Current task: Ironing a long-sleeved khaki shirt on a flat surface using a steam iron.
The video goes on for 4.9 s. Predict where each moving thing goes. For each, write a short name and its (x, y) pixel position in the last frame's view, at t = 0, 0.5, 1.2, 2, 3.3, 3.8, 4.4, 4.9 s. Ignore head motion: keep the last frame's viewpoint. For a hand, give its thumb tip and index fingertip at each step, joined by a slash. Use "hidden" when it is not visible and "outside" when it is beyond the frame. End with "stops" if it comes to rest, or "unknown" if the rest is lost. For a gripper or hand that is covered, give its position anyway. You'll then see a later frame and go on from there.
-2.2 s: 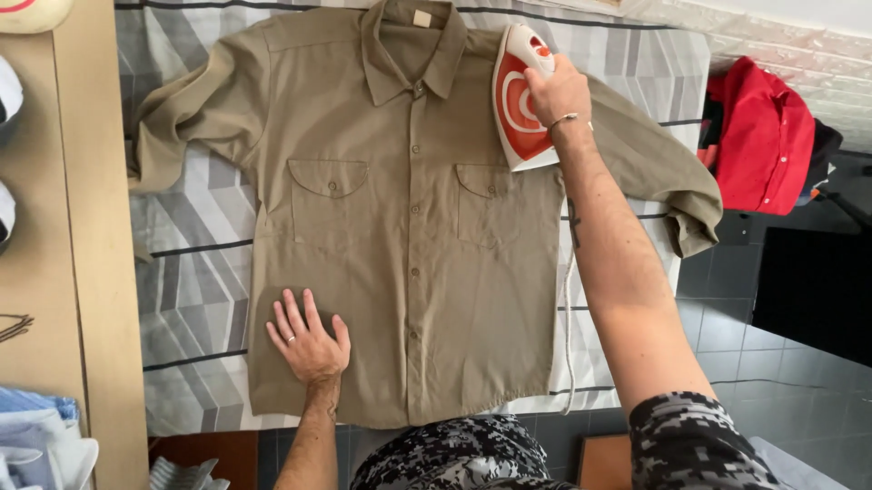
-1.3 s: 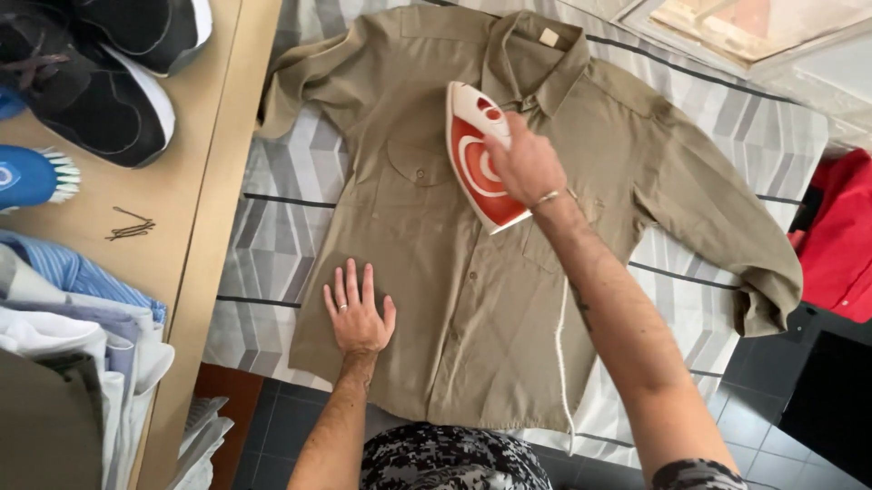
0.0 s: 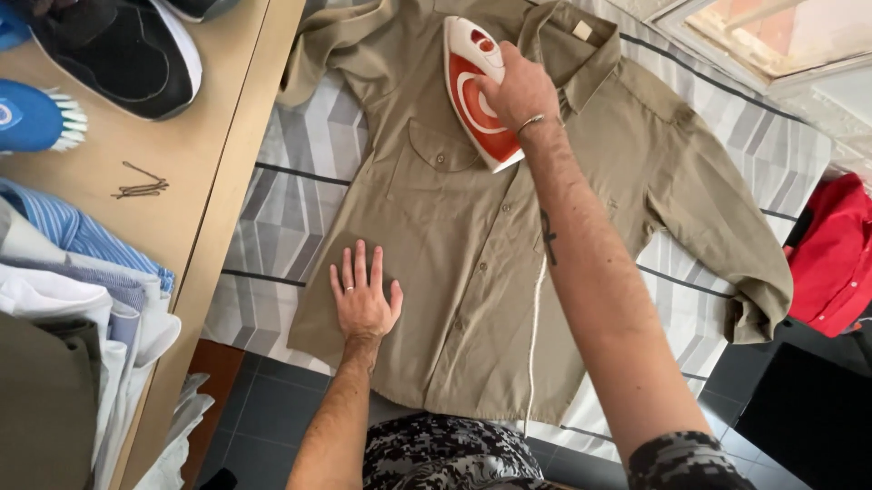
red and white steam iron: (481, 93) (462, 107) (480, 171) outside (565, 324) (515, 266) (510, 267) (542, 295)
left hand: (396, 283)/(379, 246) (398, 282)/(382, 247) (400, 285)/(384, 248) (395, 398)/(416, 387) (436, 382)/(419, 364) (435, 387)/(420, 376) stops
right hand: (475, 77)/(499, 68) (464, 102)/(461, 69) (485, 177)/(509, 137) outside (568, 339)/(585, 304) (513, 269)/(522, 241) (511, 271)/(519, 243) (541, 299)/(555, 271)

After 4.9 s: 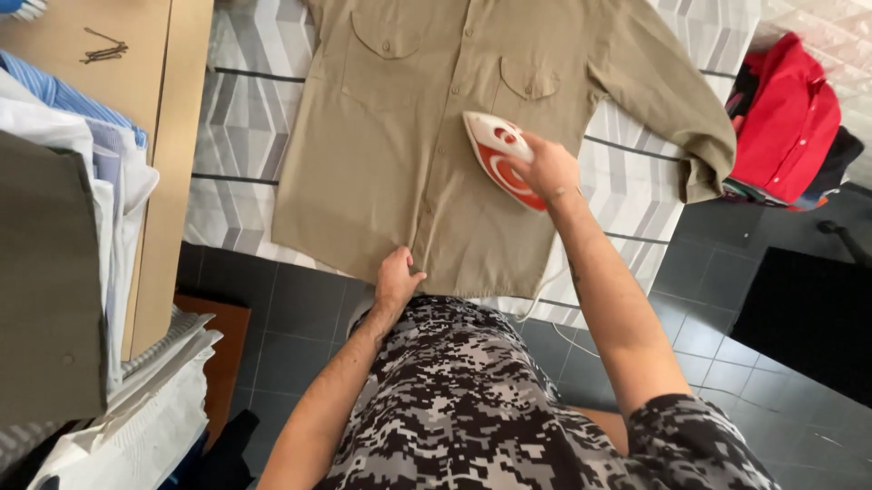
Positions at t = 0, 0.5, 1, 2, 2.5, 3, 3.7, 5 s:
red and white steam iron: (505, 159) (530, 197) (499, 131) (488, 117) (494, 217) (528, 209) (524, 227) (573, 269)
right hand: (504, 160)/(515, 136) (528, 191)/(546, 182) (498, 115)/(512, 112) (490, 99)/(506, 102) (494, 215)/(517, 203) (530, 203)/(547, 197) (533, 214)/(520, 233) (588, 283)/(572, 282)

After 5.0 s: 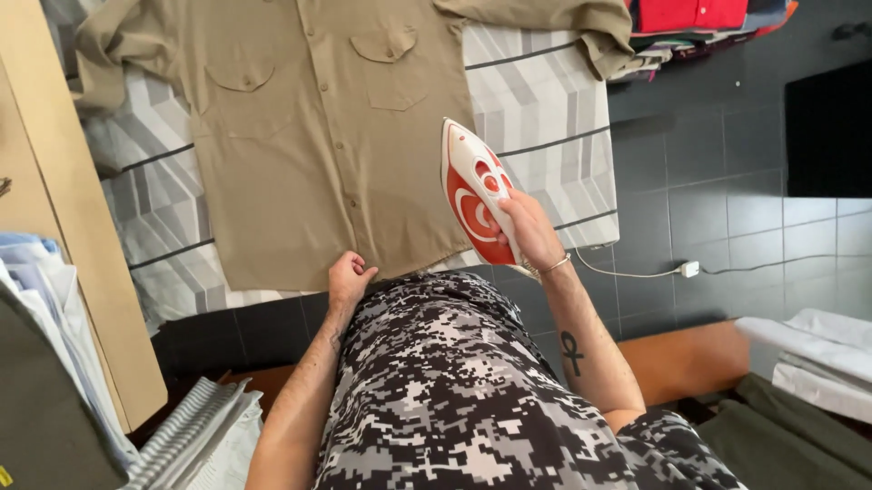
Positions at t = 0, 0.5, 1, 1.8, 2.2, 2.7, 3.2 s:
red and white steam iron: (480, 193) (462, 192) (458, 188) (456, 178) (459, 175) (469, 167) (470, 158)
left hand: (376, 270)/(362, 265) (376, 270)/(363, 264) (376, 271)/(362, 265) (378, 272)/(363, 266) (378, 271)/(364, 265) (375, 254)/(365, 250) (481, 223)/(477, 209)
right hand: (498, 200)/(487, 207) (485, 209)/(470, 204) (481, 210)/(472, 231) (476, 209)/(468, 235) (479, 209)/(471, 227) (484, 237)/(469, 212) (482, 243)/(478, 206)

